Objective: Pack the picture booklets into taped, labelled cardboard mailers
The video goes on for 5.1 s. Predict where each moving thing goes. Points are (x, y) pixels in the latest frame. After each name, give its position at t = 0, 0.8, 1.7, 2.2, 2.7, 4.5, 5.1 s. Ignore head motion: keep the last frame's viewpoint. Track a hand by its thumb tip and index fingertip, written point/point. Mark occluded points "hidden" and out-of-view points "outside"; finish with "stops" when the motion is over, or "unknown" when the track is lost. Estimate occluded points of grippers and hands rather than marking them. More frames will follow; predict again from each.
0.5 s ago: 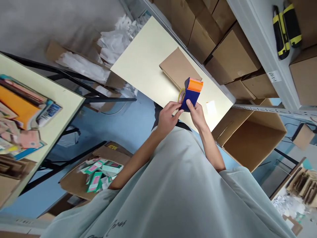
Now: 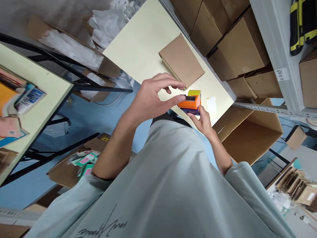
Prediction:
orange and blue tape dispenser: (190, 103) (192, 108) (196, 106) (197, 103) (196, 107) hidden (206, 107)
brown cardboard mailer: (181, 61) (181, 61) (181, 61) (181, 61) (181, 59) (168, 68) (170, 71)
left hand: (186, 96)/(183, 88) (188, 100)/(184, 99) (172, 81)/(170, 85) (175, 73)/(173, 73) (187, 77)/(179, 74) (193, 76)/(185, 74) (192, 85)/(183, 73)
right hand: (186, 114)/(187, 106) (187, 120)/(189, 114) (191, 110)/(196, 111) (192, 106)/(196, 107) (189, 110)/(192, 112) unknown

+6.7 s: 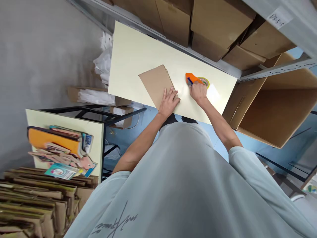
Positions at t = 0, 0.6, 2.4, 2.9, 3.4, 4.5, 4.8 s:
orange and blue tape dispenser: (197, 81) outside hidden outside stops
brown cardboard mailer: (158, 85) (154, 83) (164, 89) (168, 80) (171, 84) (176, 76) (176, 76)
white adhesive label: (213, 92) (213, 92) (213, 92) (213, 92) (213, 92) (214, 93) (221, 92)
left hand: (179, 100)/(181, 100) outside (165, 70)/(163, 63) (154, 72)/(157, 77) (162, 78)/(161, 78) (199, 88)/(205, 83) (205, 90)/(204, 88)
right hand: (190, 84)/(194, 85) outside (186, 94)/(178, 100) (187, 90)/(188, 92) (183, 88)/(186, 95) (212, 100)/(215, 99) (213, 98)/(215, 99)

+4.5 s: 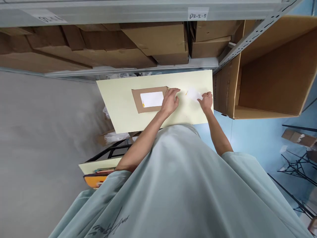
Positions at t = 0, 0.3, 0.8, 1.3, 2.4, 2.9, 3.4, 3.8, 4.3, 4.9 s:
white adhesive label: (194, 95) (194, 95) (182, 104) (131, 109) (80, 135) (57, 122) (101, 123) (117, 115) (130, 122) (116, 131)
left hand: (177, 98)/(181, 91) (184, 96)/(183, 94) (176, 96)/(174, 100) (156, 122)/(156, 123) unknown
right hand: (199, 100)/(201, 96) (194, 101)/(198, 99) (193, 104)/(196, 106) (169, 108)/(174, 109) (120, 127)/(131, 128) (107, 124)/(125, 123) (137, 131)/(141, 126) (152, 126)/(153, 122) (158, 112)/(159, 113) (146, 128)/(150, 130)

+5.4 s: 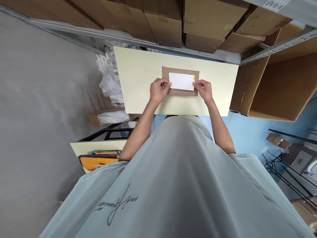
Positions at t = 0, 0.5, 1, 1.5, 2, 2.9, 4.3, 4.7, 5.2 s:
brown cardboard mailer: (181, 81) (181, 81) (181, 81) (181, 81) (181, 81) (184, 84) (242, 96) (229, 87) (236, 75)
left hand: (171, 83)/(169, 86) (172, 86)/(170, 86) (172, 88)/(171, 87) (182, 86)/(179, 82) (181, 83)/(175, 70) (168, 89)/(165, 85) (267, 90)/(264, 86) (246, 80)/(245, 74) (253, 76)/(253, 72)
right hand: (190, 81)/(194, 85) (192, 83)/(193, 86) (193, 85)/(193, 86) (188, 85)/(187, 82) (189, 84)/(192, 75) (200, 97)/(200, 92) (253, 102)/(253, 102) (241, 88)/(239, 88) (251, 82)/(250, 82)

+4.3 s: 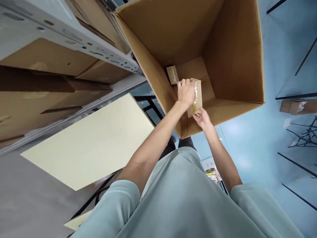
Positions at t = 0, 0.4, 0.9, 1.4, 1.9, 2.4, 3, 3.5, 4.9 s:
brown cardboard mailer: (194, 97) (184, 89) (186, 69) stops
plastic-wrapped white pack: hidden hidden hidden hidden outside outside outside outside (212, 209)
left hand: (199, 88)/(196, 82) (184, 79)/(179, 71) (174, 78)/(175, 70) (253, 119)/(257, 106) outside outside outside outside (216, 230)/(200, 195)
right hand: (198, 108)/(198, 108) (187, 91)/(186, 91) (180, 86)/(177, 86) (285, 131)/(268, 124) outside outside outside outside (226, 224)/(197, 189)

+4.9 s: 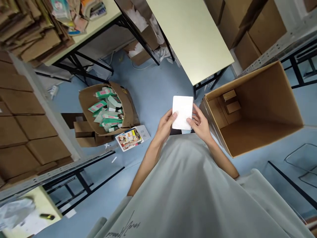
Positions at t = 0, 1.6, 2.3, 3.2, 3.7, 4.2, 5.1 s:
plastic-wrapped white pack: (182, 112) (181, 35) (182, 19) (180, 14) (180, 22) (180, 24) (179, 25)
large black and yellow utility knife: hidden outside outside outside (187, 1) outside outside
left hand: (178, 112)/(181, 107) (177, 33)/(181, 33) (189, 11)/(193, 15) outside/(185, 4) (186, 19)/(185, 22) (185, 21)/(184, 23) (184, 22)/(184, 23)
right hand: (186, 118)/(190, 103) (180, 28)/(183, 36) outside unknown

